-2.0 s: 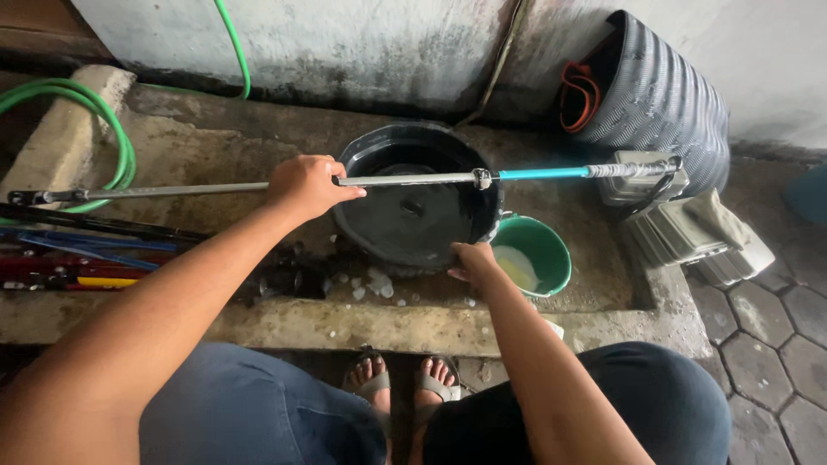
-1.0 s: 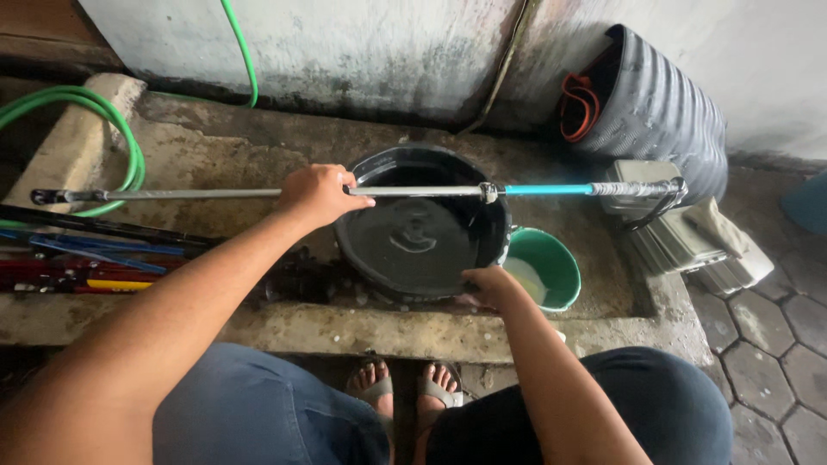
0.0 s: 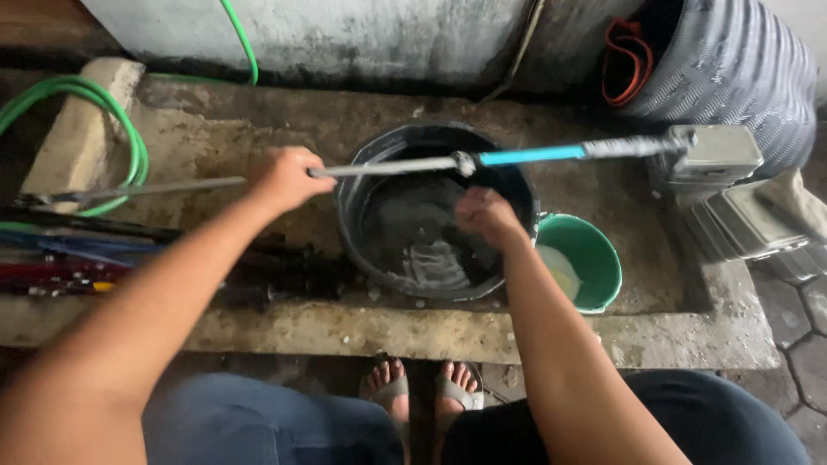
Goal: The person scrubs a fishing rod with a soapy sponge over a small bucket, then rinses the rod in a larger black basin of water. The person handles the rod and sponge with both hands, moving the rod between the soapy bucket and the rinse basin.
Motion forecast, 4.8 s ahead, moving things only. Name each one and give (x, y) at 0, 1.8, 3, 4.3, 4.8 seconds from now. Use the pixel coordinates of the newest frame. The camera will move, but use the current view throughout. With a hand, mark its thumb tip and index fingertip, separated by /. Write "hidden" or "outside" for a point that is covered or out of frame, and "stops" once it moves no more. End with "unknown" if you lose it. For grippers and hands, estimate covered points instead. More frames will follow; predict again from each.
telescopic rod, turquoise and silver with black handle: (375, 169) (216, 240) (207, 225) (191, 221) (180, 215)
left hand: (344, 192)/(329, 183) (367, 222)/(339, 234) (349, 233)/(317, 239) (335, 221)/(302, 229) (334, 220)/(294, 228)
right hand: (468, 214)/(469, 202) (449, 247)/(453, 247) (436, 218)/(428, 227) (448, 254)/(447, 242) (446, 186)/(441, 196)

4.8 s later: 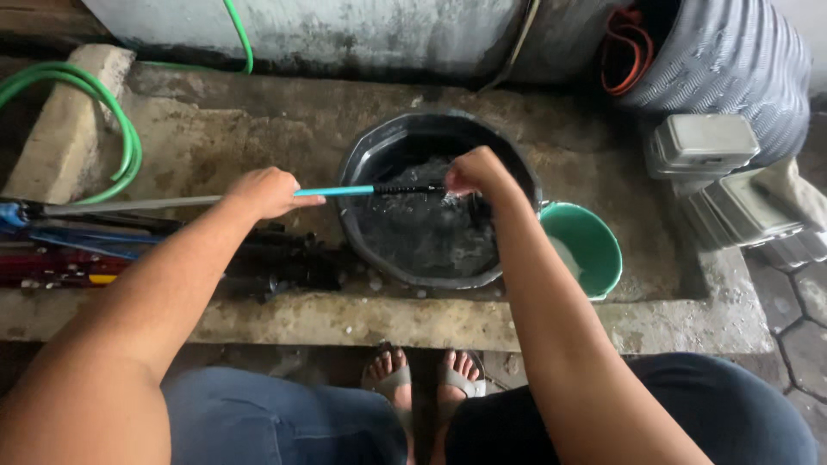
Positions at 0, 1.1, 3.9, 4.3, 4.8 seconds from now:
telescopic rod, turquoise and silver with black handle: (174, 203) (173, 190) (228, 223) (227, 225) (215, 217)
left hand: (332, 207)/(292, 216) (308, 205)/(290, 201) (389, 215)/(386, 203) (387, 215)/(385, 204) (379, 205)/(369, 198)
right hand: (444, 172)/(439, 182) (456, 186)/(454, 173) (449, 235)/(452, 238) (438, 193)/(429, 203) (424, 251)/(426, 265)

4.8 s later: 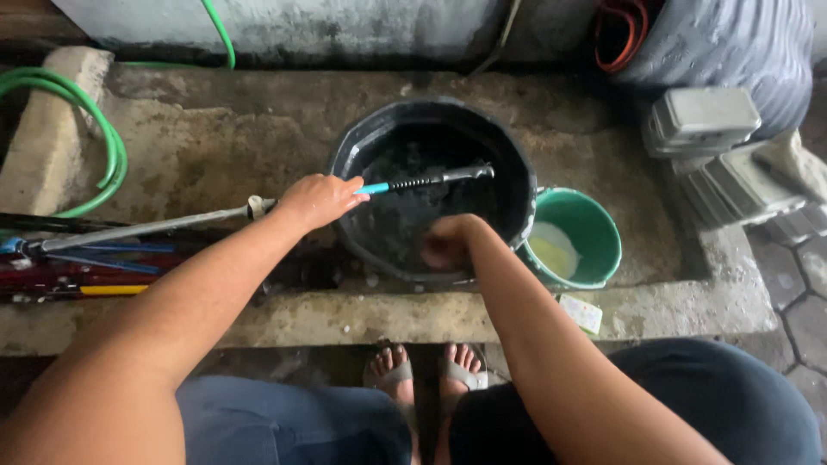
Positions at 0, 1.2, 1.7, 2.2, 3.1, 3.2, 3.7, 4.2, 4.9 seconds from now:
telescopic rod, turquoise and silver with black handle: (200, 218) (176, 160) (132, 160) (134, 183) (243, 181) (256, 175) (347, 171) (367, 154) (377, 170)
left hand: (370, 198)/(360, 192) (356, 213)/(359, 195) (320, 196)/(319, 178) (323, 181)/(315, 167) (419, 181)/(416, 162) (434, 178)/(432, 156) (469, 179)/(472, 161) (419, 220)/(416, 217) (477, 161)/(487, 169)
right hand: (419, 243)/(422, 258) (463, 208)/(467, 215) (458, 183)/(452, 200) (472, 211)/(476, 212) (428, 189)/(418, 163) (443, 179)/(441, 163) (458, 188)/(465, 176) (470, 192)/(481, 184) (474, 203)/(487, 192)

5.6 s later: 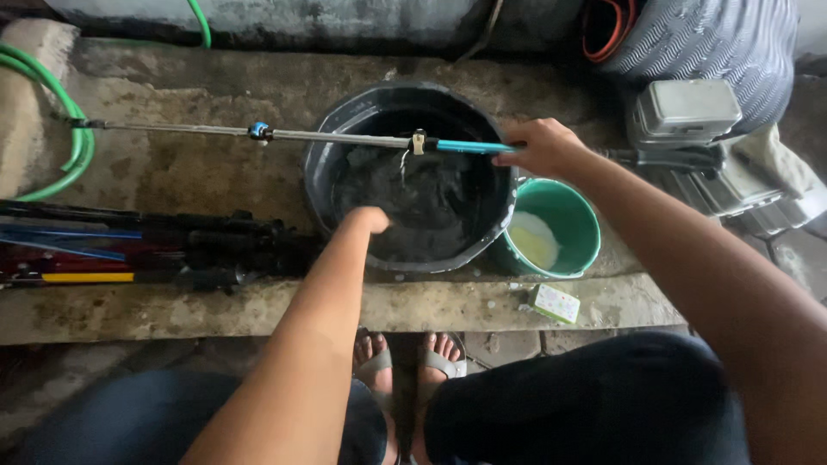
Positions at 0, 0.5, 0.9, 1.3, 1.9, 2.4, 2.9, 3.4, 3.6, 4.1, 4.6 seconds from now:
telescopic rod, turquoise and silver with black handle: (370, 139) (374, 157) (391, 155) (370, 165) (309, 141) (319, 139) (330, 145) (335, 144) (340, 149) stops
small green bucket: (549, 230) (549, 230) (549, 230) (549, 230) (549, 230) (549, 230) (549, 230) (549, 230) (567, 225) (611, 229) (610, 227)
left hand: (396, 233)/(394, 236) (449, 138)/(459, 150) (413, 154)/(400, 154) (414, 180)/(397, 170) (380, 156)/(370, 147) (389, 155)/(379, 145) (393, 162)/(384, 151) (402, 160)/(394, 150) (404, 166)/(397, 156) (392, 169)/(387, 162) (397, 175)/(391, 162)
right hand: (487, 169)/(500, 154) (485, 197)/(495, 190) (504, 182)/(520, 171) (491, 182)/(504, 169) (487, 192)/(530, 168) (500, 200)/(518, 183) (506, 202)/(530, 181) (601, 187)/(605, 186) (616, 216)/(618, 208) (654, 235)/(668, 210) (511, 213)/(528, 193)

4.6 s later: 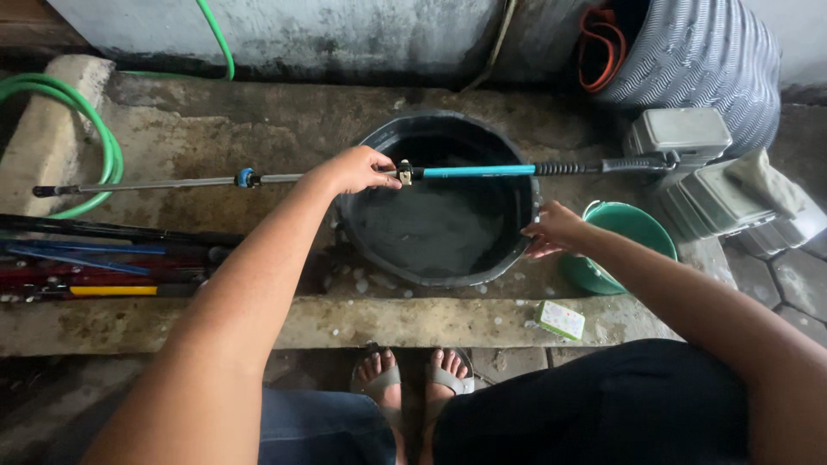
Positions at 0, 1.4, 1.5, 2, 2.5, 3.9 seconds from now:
telescopic rod, turquoise and silver with black handle: (357, 176) (411, 171) (425, 161) (417, 163) (404, 187) (427, 160)
large black plastic basin: (439, 199) (473, 210) stops
left hand: (413, 197)/(408, 186) (456, 204)/(455, 170) (469, 209)/(458, 196) (462, 237)/(465, 250) (462, 158)/(466, 155) (363, 177)/(355, 176)
right hand: (520, 234)/(534, 216) (470, 202)/(479, 195) (478, 197)/(485, 193) (473, 196)/(481, 196) (459, 205)/(470, 212) (469, 176)/(471, 151)

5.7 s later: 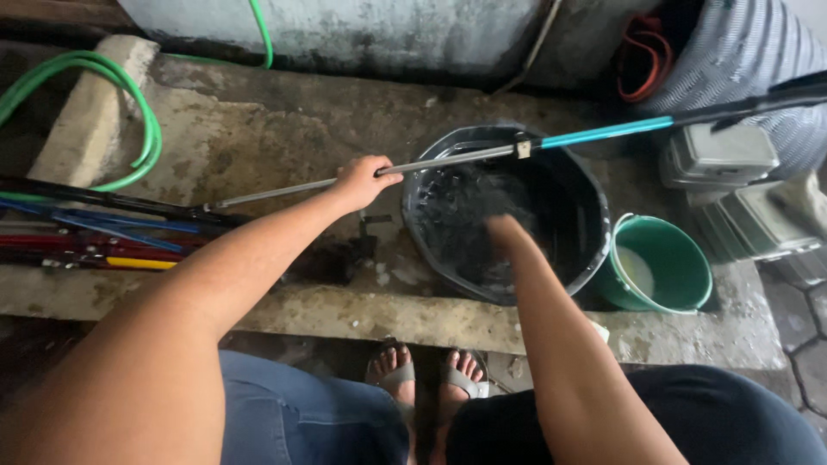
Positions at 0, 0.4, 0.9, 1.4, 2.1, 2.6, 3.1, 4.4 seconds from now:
telescopic rod, turquoise and silver with black handle: (472, 156) (474, 159) (469, 178) (493, 173) (521, 181) (531, 178) stops
left hand: (412, 176)/(402, 174) (413, 178)/(405, 173) (414, 185)/(403, 180) (432, 189)/(425, 183) (434, 190)/(429, 173) (421, 179)/(400, 184) (416, 188)/(408, 192) (420, 194)/(413, 193)
right hand: (480, 234)/(478, 230) (464, 193)/(447, 194) (471, 222)/(464, 231) (438, 187)/(428, 198) (426, 187)/(427, 185) (465, 174)/(454, 169) (462, 254)/(462, 261) (445, 209)/(435, 226)

